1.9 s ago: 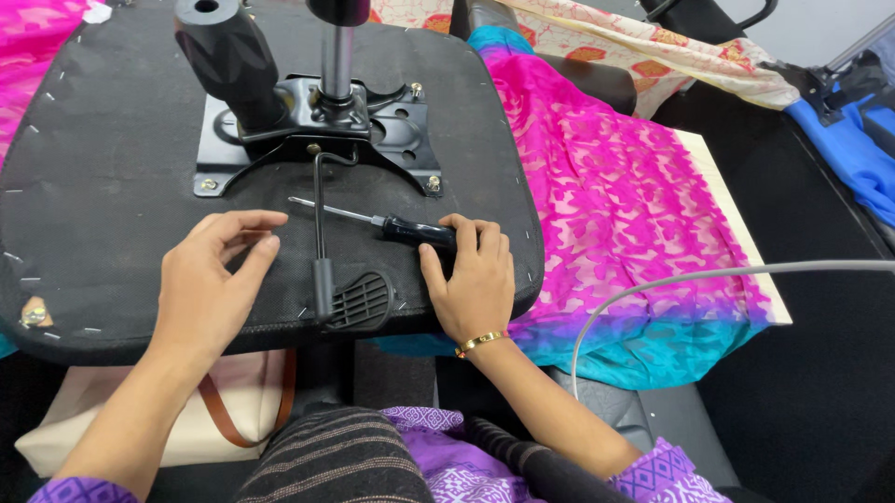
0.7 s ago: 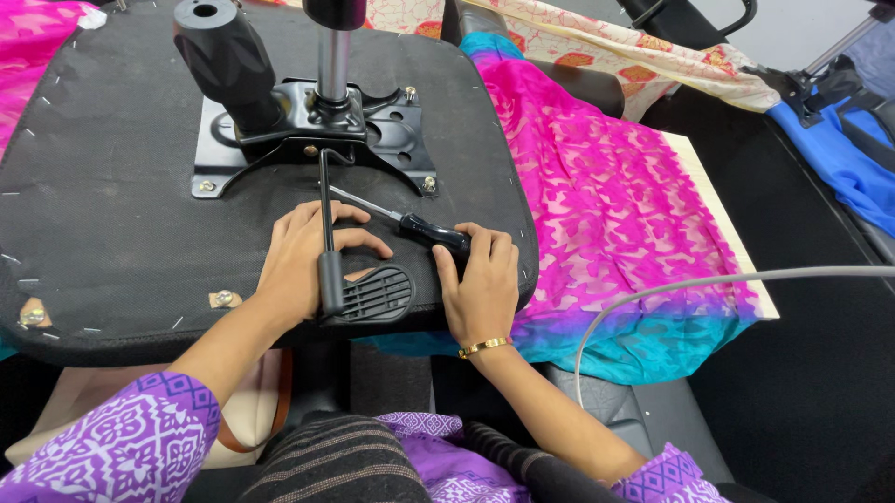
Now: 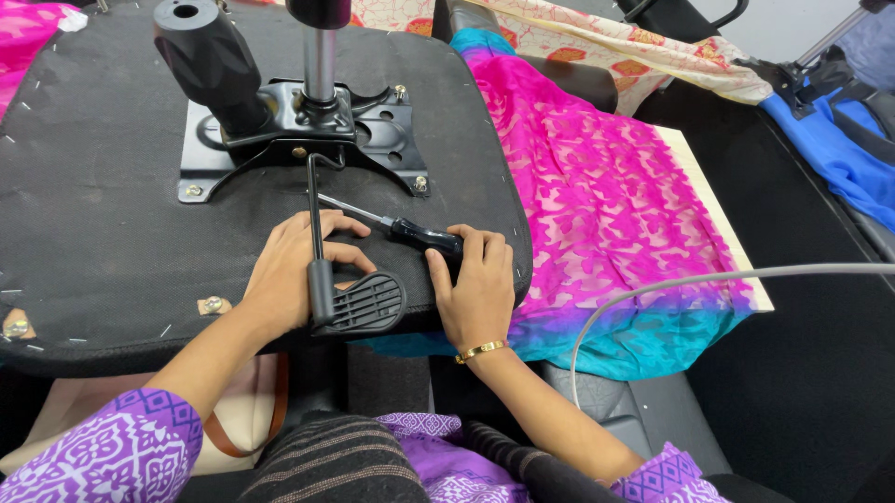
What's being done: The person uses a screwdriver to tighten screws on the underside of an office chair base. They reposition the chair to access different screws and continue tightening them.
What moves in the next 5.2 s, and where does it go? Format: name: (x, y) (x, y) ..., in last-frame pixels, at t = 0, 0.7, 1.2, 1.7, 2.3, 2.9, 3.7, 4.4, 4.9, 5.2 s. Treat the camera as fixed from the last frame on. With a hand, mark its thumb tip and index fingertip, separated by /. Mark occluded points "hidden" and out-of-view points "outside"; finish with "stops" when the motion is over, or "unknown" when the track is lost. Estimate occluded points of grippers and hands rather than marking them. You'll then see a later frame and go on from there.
black-handled screwdriver: (407, 231) (404, 231) (406, 228) (403, 229) (409, 231) (429, 218) (503, 169) (470, 122) (451, 104) (441, 112)
left hand: (359, 287)/(365, 273) (359, 287)/(358, 264) (356, 286)/(353, 257) (269, 293)/(245, 235) (251, 194)/(246, 175) (384, 209)/(381, 166) (402, 192)/(396, 174) (400, 201)/(408, 175) stops
right hand: (432, 252)/(455, 232) (430, 253)/(453, 231) (431, 250)/(453, 230) (428, 249)/(451, 229) (432, 252)/(454, 231) (454, 243)/(478, 225) (528, 158)/(594, 141) (473, 98)/(545, 57) (446, 82)/(512, 32) (435, 92)/(494, 43)

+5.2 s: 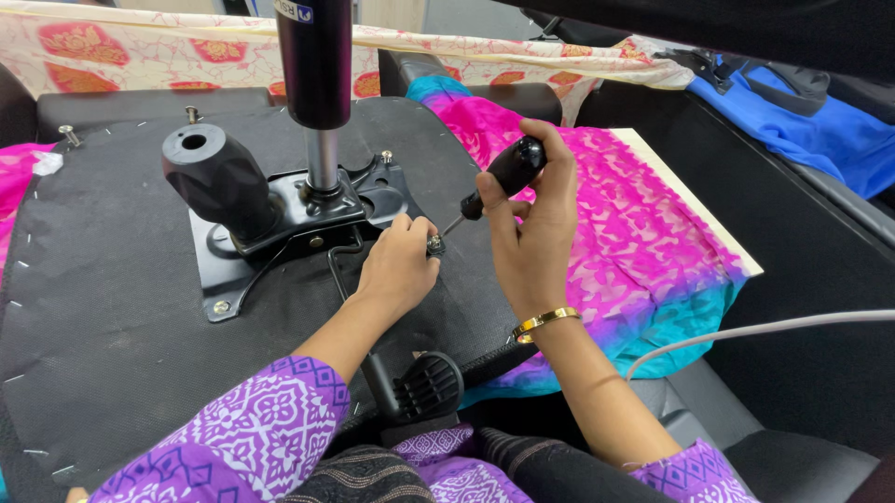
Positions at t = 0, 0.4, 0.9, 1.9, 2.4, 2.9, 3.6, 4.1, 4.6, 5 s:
black-handled screwdriver: (489, 190) (490, 191) (479, 181) (483, 172) (472, 163) (464, 169) (467, 168) (460, 166) (466, 167) (461, 156)
left hand: (432, 262)/(430, 235) (431, 264)/(431, 237) (436, 268)/(429, 237) (440, 259)/(436, 239) (446, 240)/(436, 240) stops
right hand: (481, 174)/(529, 125) (484, 170)/(538, 117) (466, 157)/(512, 112) (477, 146)/(525, 105) (467, 138)/(509, 91) (460, 147)/(501, 100) (462, 142)/(501, 100) (451, 143)/(495, 102) (459, 145)/(504, 104) (445, 119)/(495, 81)

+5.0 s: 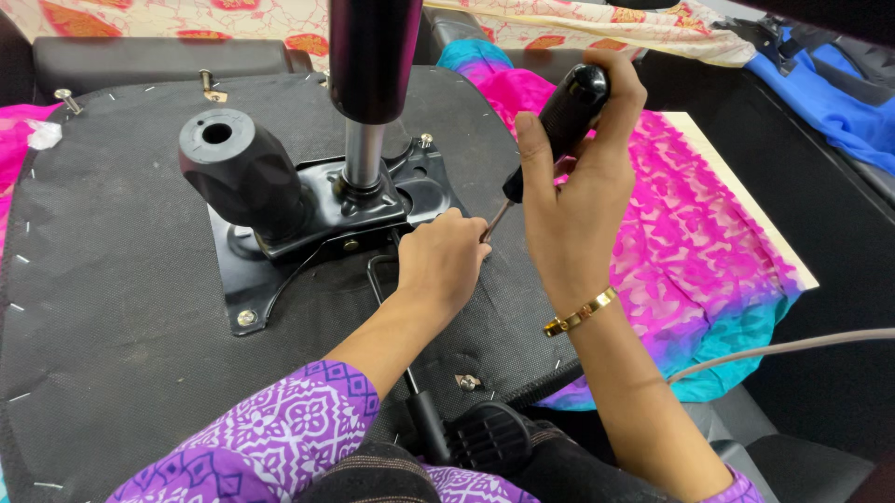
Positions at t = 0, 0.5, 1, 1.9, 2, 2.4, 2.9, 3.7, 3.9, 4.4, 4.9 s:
black-handled screwdriver: (536, 162) (546, 185) (546, 173) (544, 171) (541, 172) (555, 181) (539, 200) (530, 191) (550, 190) (557, 212) (559, 198)
right hand: (520, 113)/(595, 68) (546, 146)/(654, 99) (558, 117)/(606, 92) (589, 131)/(601, 109) (575, 124)/(593, 113) (609, 153)/(607, 111) (544, 169)/(583, 149) (528, 177)/(546, 126) (545, 152)/(577, 105) (557, 170)/(597, 162) (598, 176)/(614, 123)

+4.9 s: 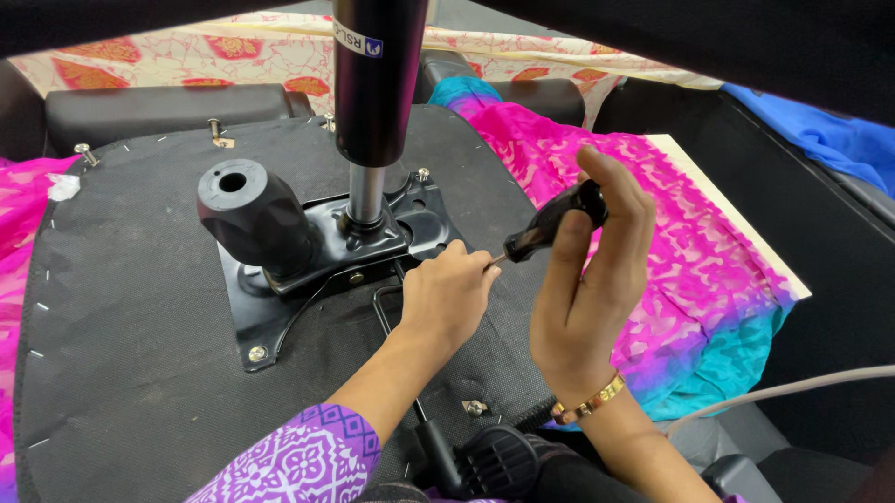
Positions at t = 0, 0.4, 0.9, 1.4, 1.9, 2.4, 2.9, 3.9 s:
right hand: (572, 212)/(583, 165) (535, 210)/(563, 183) (551, 199)/(572, 170) (541, 205)/(570, 173) (524, 212)/(561, 192) (548, 211)/(589, 199) (583, 232)/(584, 183) (562, 218)/(573, 198)

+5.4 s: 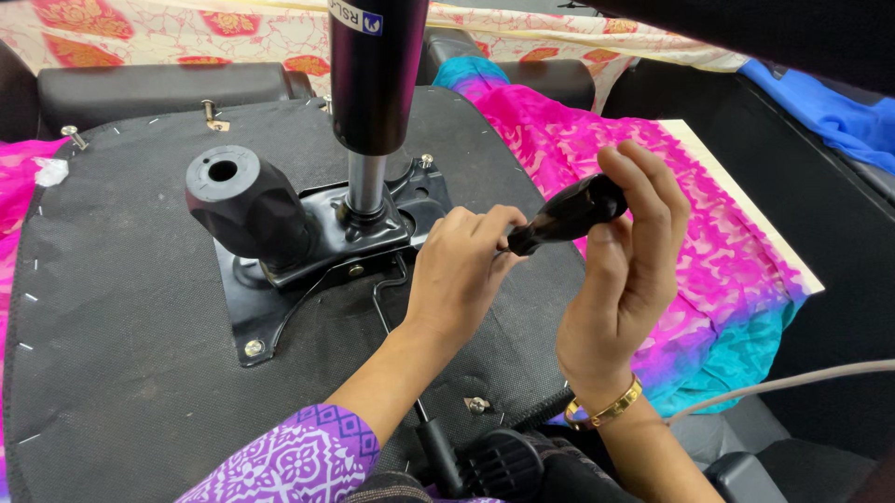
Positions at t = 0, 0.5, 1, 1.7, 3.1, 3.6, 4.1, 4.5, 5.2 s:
black-handled screwdriver: (545, 226) (564, 223) (561, 225) (553, 209) (555, 225) (556, 227) (551, 219) (548, 211) (543, 216)
left hand: (520, 259)/(518, 224) (551, 259)/(548, 217) (552, 254)/(538, 215) (540, 241)/(544, 186) (553, 256)/(543, 189) (540, 259)/(526, 211) (544, 261)/(532, 209) (536, 243)/(531, 196) (529, 246)/(519, 200)
right hand: (609, 226)/(612, 166) (593, 220)/(636, 171) (570, 204)/(621, 163) (593, 209)/(613, 161) (571, 227)/(613, 181) (541, 213)/(600, 171) (547, 216)/(606, 176) (581, 222)/(619, 170) (562, 232)/(616, 187)

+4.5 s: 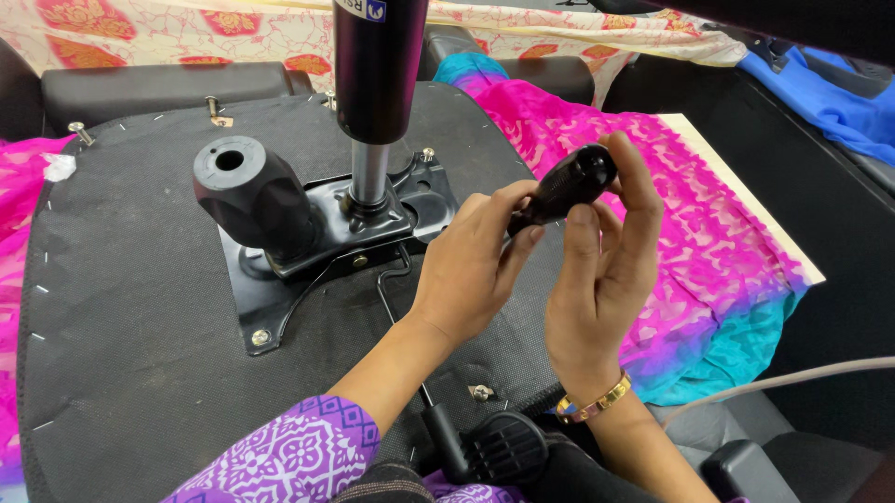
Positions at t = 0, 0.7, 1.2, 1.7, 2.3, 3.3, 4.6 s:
black-handled screwdriver: (551, 198) (545, 204) (543, 204) (537, 217) (539, 215) (538, 214) (540, 225)
left hand: (538, 232)/(534, 185) (532, 234)/(522, 188) (530, 241)/(526, 197) (535, 244)/(520, 204) (533, 252)/(524, 203) (538, 245)/(522, 200) (544, 249)/(530, 207)
right hand: (583, 209)/(621, 156) (564, 218)/(618, 172) (559, 213)/(603, 167) (545, 205)/(612, 176) (547, 204)/(603, 175) (574, 215)/(599, 174) (602, 219)/(591, 164)

